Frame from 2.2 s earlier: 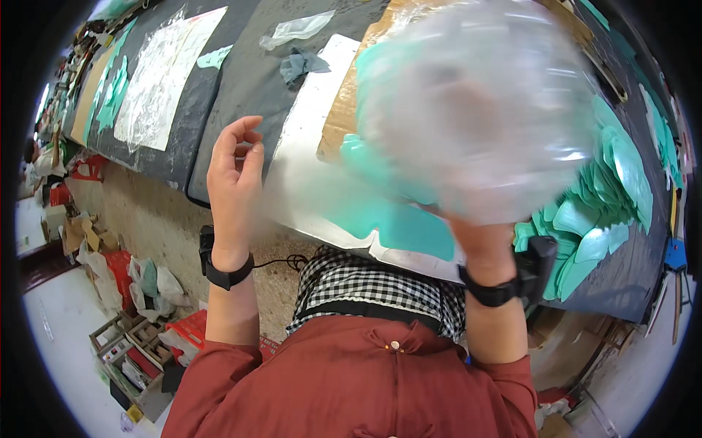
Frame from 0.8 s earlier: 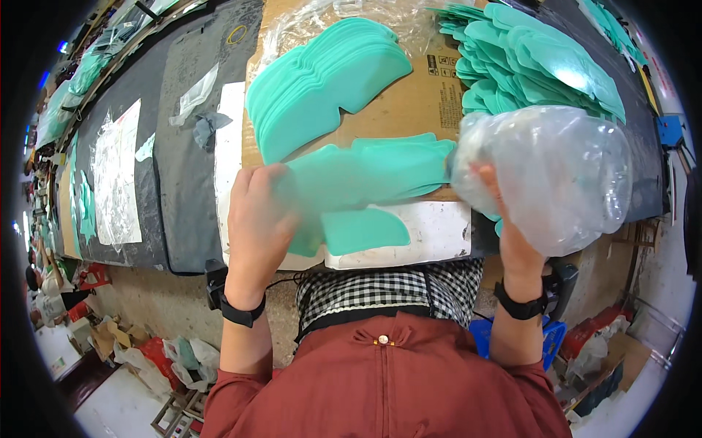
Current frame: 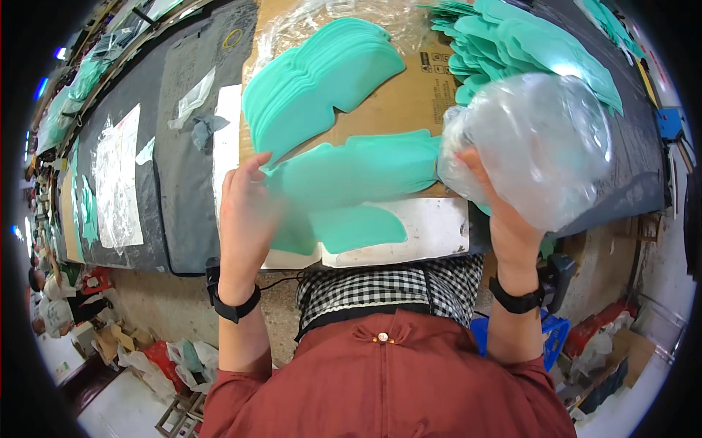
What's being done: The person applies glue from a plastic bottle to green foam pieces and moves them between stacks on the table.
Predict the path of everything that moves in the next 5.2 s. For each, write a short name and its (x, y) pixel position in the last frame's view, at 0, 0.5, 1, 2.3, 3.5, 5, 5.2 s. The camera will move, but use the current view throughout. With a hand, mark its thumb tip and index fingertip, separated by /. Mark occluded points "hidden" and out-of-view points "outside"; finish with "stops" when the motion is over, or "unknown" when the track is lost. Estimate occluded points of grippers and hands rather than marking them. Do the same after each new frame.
clear plastic glue bottle wrapped in plastic film: (526, 151) (248, 211) (592, 142) (511, 70) hidden (543, 122) (587, 184)
small stack of green foam pieces: (356, 170) (356, 170) (356, 170) (356, 170) (356, 170) (379, 161) (382, 163)
left hand: (282, 200)/(268, 158) (262, 207)/(252, 170) (286, 196)/(277, 148) (298, 223)/(305, 200) (312, 212)/(296, 187) (347, 201)/(337, 138) (351, 197)/(345, 137)
right hand: (473, 176)/(496, 154) (277, 215)/(278, 165) (648, 198)/(638, 145) (457, 100)/(472, 74) unknown

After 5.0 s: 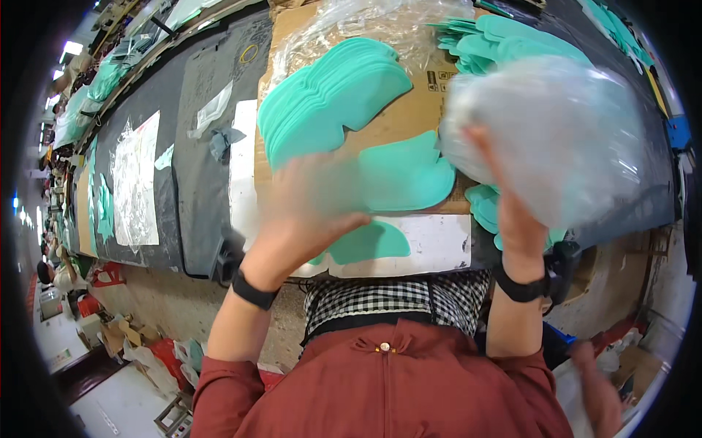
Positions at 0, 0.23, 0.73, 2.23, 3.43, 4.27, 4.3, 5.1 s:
clear plastic glue bottle wrapped in plastic film: (543, 137) (587, 199) (539, 235) (610, 270) (509, 204) (422, 184) (388, 208) (443, 136)
small stack of green foam pieces: (384, 177) (386, 178) (387, 175) (578, 72) (548, 55) stops
green wing-shaped foam piece: hidden hidden (344, 107) (344, 107) (317, 128) (348, 194) (349, 193) (372, 191)
left hand: (354, 214)/(345, 154) (359, 210)/(354, 153) (352, 210)/(343, 169) (578, 115)/(576, 74) (269, 165)/(254, 140) (320, 218)/(320, 205) (320, 219)/(319, 207) (252, 243)/(253, 235)
right hand: (481, 165)/(490, 137) (556, 198)/(568, 164) (504, 248)/(531, 206) (612, 275)/(610, 256) (457, 209)/(495, 147) (391, 204)/(427, 142) (383, 208)/(415, 146) (403, 184)/(421, 141)

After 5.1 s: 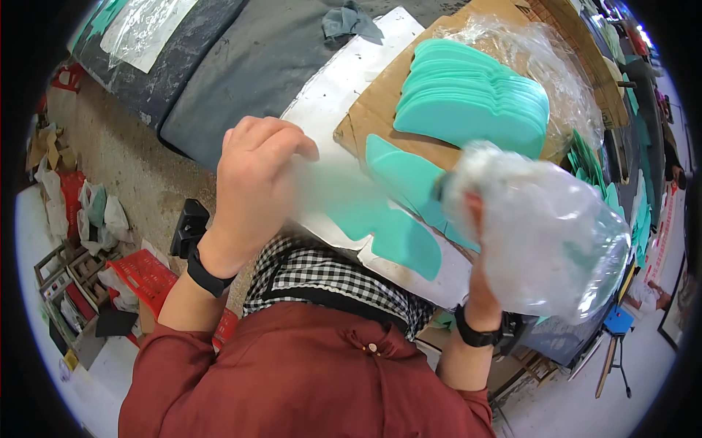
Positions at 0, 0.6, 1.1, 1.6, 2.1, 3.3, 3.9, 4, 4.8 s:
clear plastic glue bottle wrapped in plastic film: (537, 228) (557, 289) (401, 263) (548, 295) (488, 275) (478, 229) (357, 217) (513, 251) (526, 277)
green wing-shaped foam piece: (417, 186) (417, 186) (417, 186) (417, 186) (384, 160) hidden hidden hidden hidden
left hand: (291, 163)/(303, 156) (342, 186)/(376, 182) (336, 177)/(349, 156) (379, 173)/(389, 145) (384, 166)/(390, 150) (312, 150)/(337, 132) (357, 94)/(367, 76) (382, 104)/(382, 77) (391, 91)/(387, 77)
right hand: (478, 227)/(516, 211) (522, 259)/(543, 246) (430, 222)/(457, 197) (515, 261)/(537, 257) (449, 274)/(490, 231) (426, 212)/(478, 181) (415, 204)/(443, 173) (478, 234)/(504, 213) (470, 276)/(493, 266)

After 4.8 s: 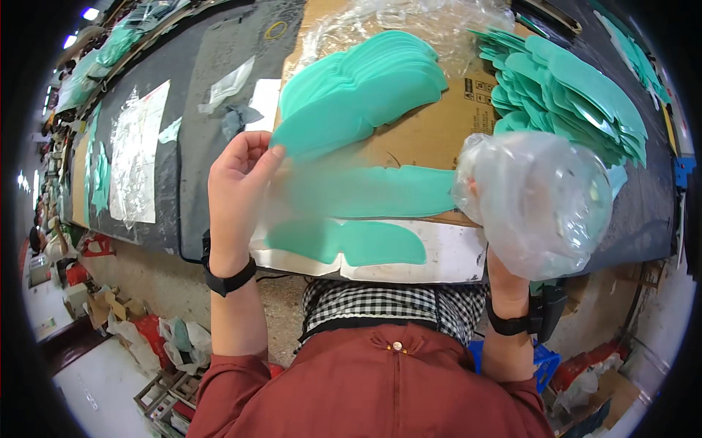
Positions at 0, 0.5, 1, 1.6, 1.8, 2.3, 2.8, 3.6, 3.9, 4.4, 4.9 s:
clear plastic glue bottle wrapped in plastic film: (534, 203) (425, 171) (527, 197) (418, 215) (522, 221) (437, 212) (311, 298) (509, 173) (465, 255) (465, 201) (546, 189)
green wing-shaped foam piece: (356, 115) (250, 117) (374, 194) (376, 191) (377, 190) (377, 190) (377, 190) (377, 190) (377, 190) (377, 190) (361, 193)
left hand: (276, 149)/(273, 140) (180, 196)/(179, 186) (314, 204)/(306, 197) (309, 207)/(302, 197) (313, 207)/(302, 199) (300, 216)/(303, 200) (241, 207)/(246, 188) (317, 209)/(309, 187) (329, 201)/(323, 179) (303, 194)/(296, 168) (305, 201)/(299, 176)
right hand: (477, 238)/(491, 215) (405, 216)/(418, 182) (467, 209)/(491, 171) (403, 220)/(414, 190) (467, 213)/(481, 191) (380, 234)/(380, 204) (315, 246)/(290, 209) (453, 181)/(467, 147) (458, 226)/(478, 193) (429, 249)/(439, 223) (544, 245)/(529, 169)

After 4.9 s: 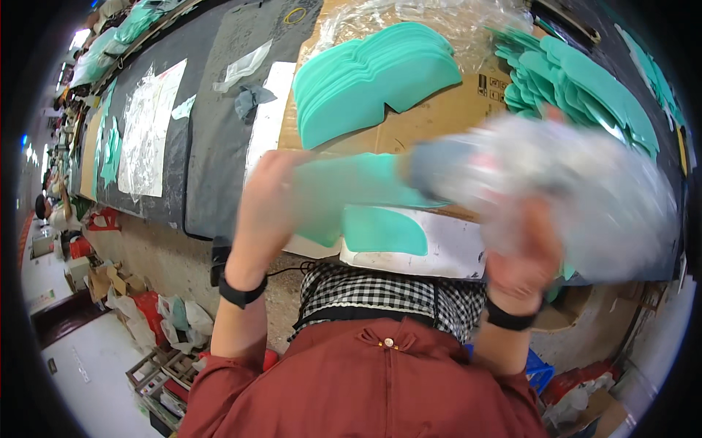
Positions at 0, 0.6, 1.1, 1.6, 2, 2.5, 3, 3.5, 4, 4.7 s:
clear plastic glue bottle wrapped in plastic film: (554, 186) (637, 308) (531, 172) (520, 136) (464, 151) (553, 165) (272, 242) (492, 182) (344, 150) (349, 211)
green wing-shaped foam piece: (367, 178) (414, 193) (386, 178) (390, 177) (390, 177) (390, 177) (390, 177) (390, 177) (390, 177) hidden
green wing-shaped foam piece: (378, 93) (378, 93) (378, 93) (378, 93) (378, 93) (378, 93) (378, 93) (378, 93) (326, 72) (449, 159)
left hand: (311, 183)/(307, 158) (350, 196)/(344, 176) (313, 209)/(340, 198) (311, 214)/(330, 196) (255, 200)/(262, 189) (269, 183)/(276, 166) (259, 120)/(265, 107) (319, 124)/(307, 87) (252, 110)/(256, 99) (323, 206)/(322, 189)
right hand: (548, 244)/(537, 164) (648, 316)/(663, 268) (512, 200)/(538, 164) (462, 151)/(478, 115) (411, 187)/(417, 144) (505, 168)/(527, 136) (297, 228)/(285, 185) (454, 190)/(471, 171) (363, 186)/(355, 152) (395, 207)/(395, 181)

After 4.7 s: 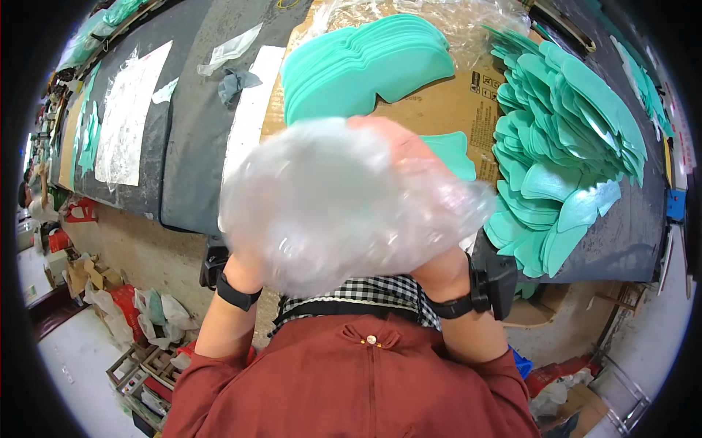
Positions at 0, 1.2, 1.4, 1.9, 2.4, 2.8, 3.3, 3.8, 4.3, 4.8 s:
clear plastic glue bottle wrapped in plastic film: (335, 203) (540, 157) (392, 206) (547, 204) (246, 265) (465, 196) (559, 186) (385, 272) (253, 265) (525, 176)
green wing-shaped foam piece: (439, 153) (382, 165) stops
left hand: (306, 197)/(306, 179) (321, 202)/(325, 186) (310, 208)/(317, 190) (299, 198)/(307, 182) (235, 194)/(233, 162) (281, 195)/(279, 179) (300, 198)/(288, 176) (277, 195)/(278, 147) (212, 185)/(203, 141) (344, 190)/(335, 157)
right hand: (383, 200)/(384, 173) (488, 153)/(506, 132) (380, 169)/(392, 134) (489, 195)/(515, 175) (254, 212)/(248, 178) (399, 203)/(417, 167) (504, 187)/(529, 163) (350, 215)/(346, 172) (275, 224)/(255, 178) (468, 182)/(486, 162)

